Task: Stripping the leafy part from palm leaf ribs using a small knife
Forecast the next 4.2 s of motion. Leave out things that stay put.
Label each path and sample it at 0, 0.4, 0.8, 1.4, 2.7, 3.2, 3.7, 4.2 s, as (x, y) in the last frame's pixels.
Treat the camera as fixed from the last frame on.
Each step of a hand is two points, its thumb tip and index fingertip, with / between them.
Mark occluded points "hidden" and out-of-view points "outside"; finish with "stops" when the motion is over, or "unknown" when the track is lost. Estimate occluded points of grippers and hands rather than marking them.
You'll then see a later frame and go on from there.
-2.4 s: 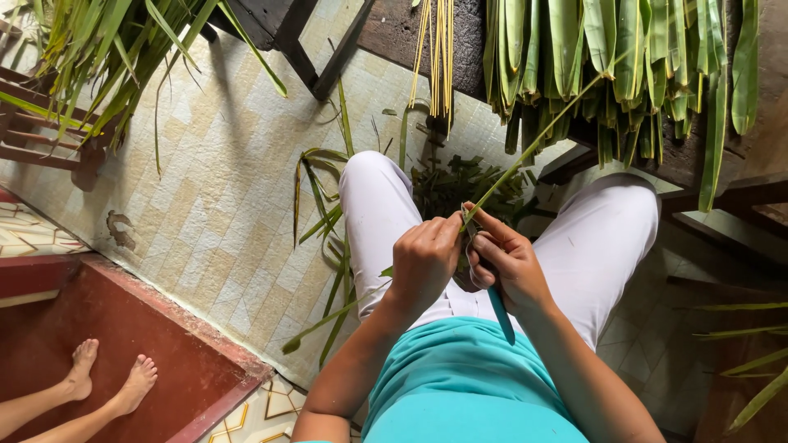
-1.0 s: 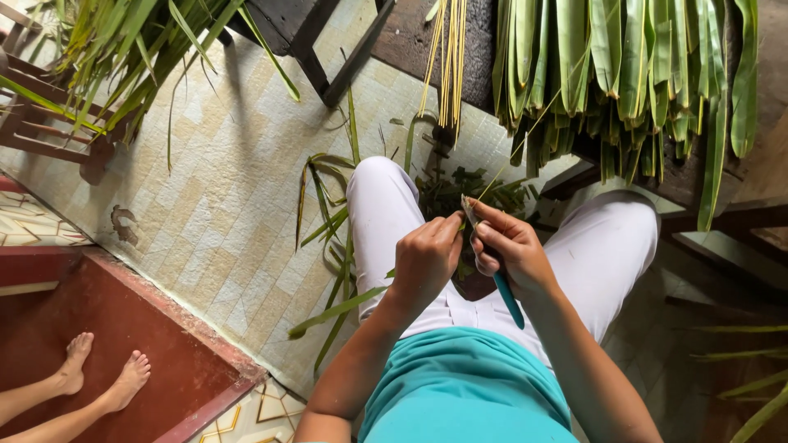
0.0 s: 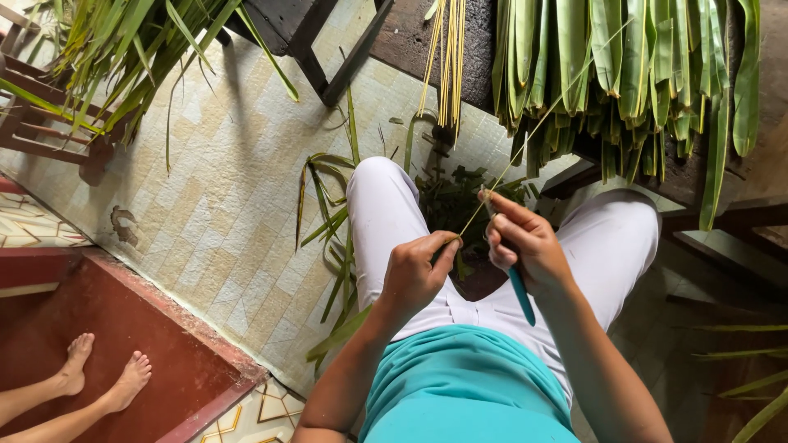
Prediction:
small knife with teal handle: (508, 261) (481, 290) (514, 250) (521, 251) (491, 288) (507, 272) (541, 245) (515, 268)
green palm leaf with thin rib: (461, 234) (450, 226) (452, 235) (455, 240) (457, 235) (448, 241) (447, 244) (455, 238)
left hand: (455, 243)/(459, 242) (440, 241)/(443, 228) (444, 247)/(450, 229) (446, 251)/(454, 238) (447, 245)/(452, 246) (442, 246)/(444, 247) (440, 249)/(441, 248) (448, 242)/(452, 249)
right hand: (500, 220)/(489, 191) (468, 250)/(460, 219) (506, 207)/(498, 177) (515, 206)/(508, 177) (480, 248)/(470, 221) (497, 230)/(487, 199) (540, 196)/(526, 164) (508, 223)/(497, 191)

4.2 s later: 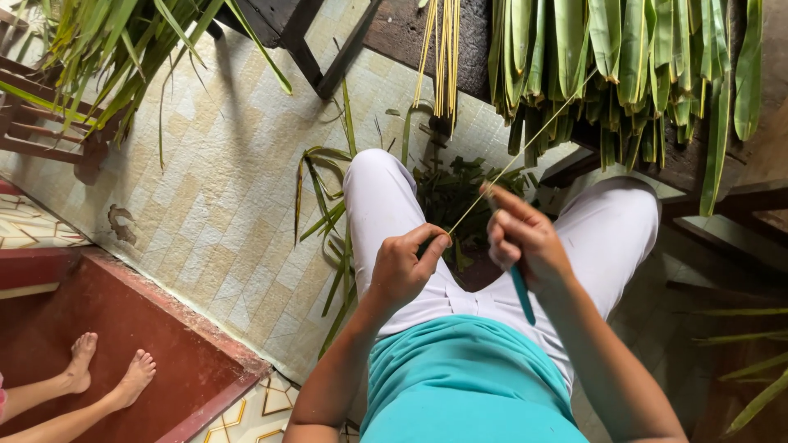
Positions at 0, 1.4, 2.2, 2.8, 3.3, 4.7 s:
small knife with teal handle: (511, 261) (480, 288) (515, 262) (485, 288) (493, 280) (510, 254)
green palm leaf with thin rib: (449, 233) (457, 208) (475, 209) (470, 217) (478, 216) (462, 221)
left hand: (442, 237)/(446, 244) (446, 227)/(453, 237) (462, 240)/(467, 252) (459, 222)/(460, 215) (462, 227)/(464, 225) (457, 228)/(458, 224)
right hand: (503, 216)/(491, 184) (469, 253)/(461, 218) (510, 220)/(499, 190) (473, 250)/(471, 203) (483, 238)/(475, 204) (502, 206)/(493, 177)

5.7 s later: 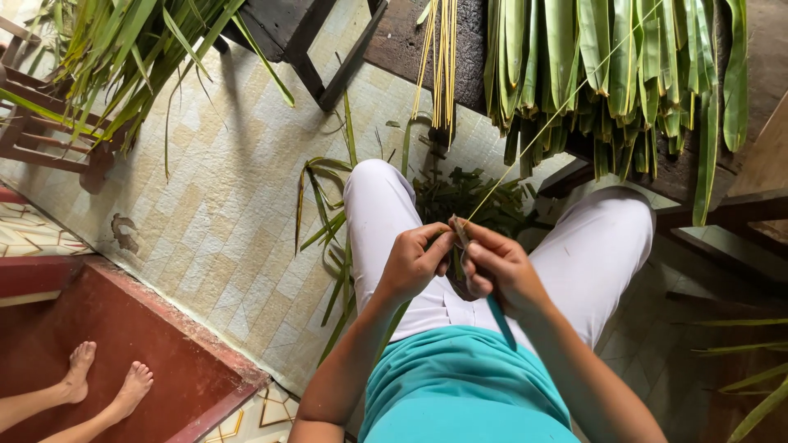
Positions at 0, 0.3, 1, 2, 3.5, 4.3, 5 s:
small knife with teal handle: (485, 288) (489, 282) (487, 290) (528, 250) (486, 289) (503, 268) (483, 283)
left hand: (451, 235)/(463, 249) (452, 236)/(463, 253) (453, 243)/(456, 239) (445, 250)/(453, 257) (444, 245)/(454, 249) (449, 244)/(456, 237) (447, 242)/(453, 228)
right hand: (474, 247)/(465, 218) (481, 246)/(466, 218) (479, 252)/(467, 223) (526, 207)/(516, 176) (473, 255)/(465, 224) (497, 228)/(488, 200) (472, 248)/(462, 219)

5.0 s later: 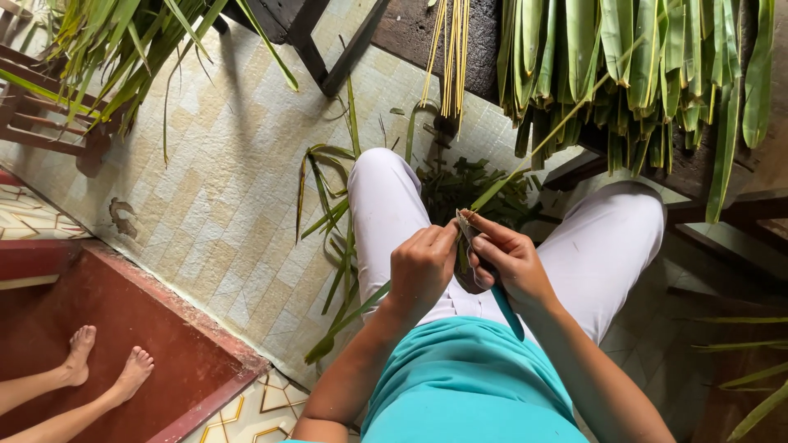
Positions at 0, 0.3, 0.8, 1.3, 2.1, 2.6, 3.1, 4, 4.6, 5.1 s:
small knife with teal handle: (489, 277) (505, 256) (505, 254) (495, 266) (515, 243) (522, 247) (514, 253) (485, 278) stops
left hand: (453, 234)/(459, 221) (451, 243)/(460, 223) (445, 243)/(454, 223) (459, 218)/(463, 208) (451, 227)/(461, 245) (453, 237)/(454, 245) (450, 230)/(457, 247) (451, 226)/(453, 230) (446, 225)/(455, 240) (452, 231)/(455, 237)
right hand: (478, 241)/(469, 211) (495, 215)/(490, 188) (498, 210)/(491, 184) (481, 228)/(474, 198) (506, 200)/(496, 173) (515, 199)/(507, 169) (506, 208)/(496, 179) (472, 240)/(463, 210) stops

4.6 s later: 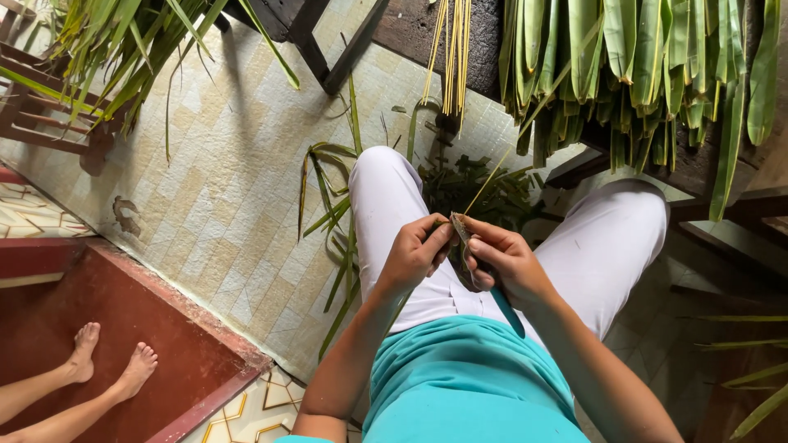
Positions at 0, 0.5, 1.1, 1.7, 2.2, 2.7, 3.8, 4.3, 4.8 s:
small knife with teal handle: (486, 278) (489, 277) (494, 273) (486, 275) (483, 285) (490, 273) (489, 283) (528, 245) (490, 286)
left hand: (446, 225)/(455, 240) (451, 231)/(455, 237) (455, 235)/(455, 235) (445, 230)/(451, 248) (446, 227)/(453, 244) (451, 232)/(457, 246) (456, 238)/(462, 252) (455, 256)/(458, 265) (457, 230)/(467, 211)
right hand: (474, 242)/(463, 214) (476, 238)/(468, 210) (483, 236)/(476, 207) (475, 241)/(467, 212) (468, 250)/(459, 220) (480, 237)/(472, 210) (475, 252)/(464, 221) (523, 199)/(515, 171) (477, 248)/(477, 206)

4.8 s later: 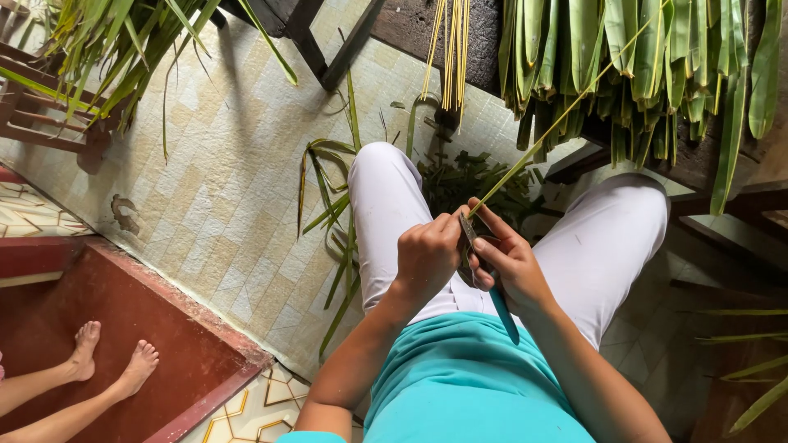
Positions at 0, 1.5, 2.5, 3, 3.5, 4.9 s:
small knife with teal handle: (489, 281) (524, 213) (494, 255) (525, 229) (508, 251) (506, 261)
left hand: (456, 225)/(466, 205) (440, 243)/(444, 231) (451, 234)/(453, 222) (440, 242)/(448, 224) (433, 231)/(447, 212) (448, 234)/(462, 241)
right hand: (476, 242)/(476, 200) (521, 166)/(517, 139) (482, 216)/(475, 188) (520, 183)/(512, 155) (498, 208)/(489, 180) (495, 220)/(487, 190)

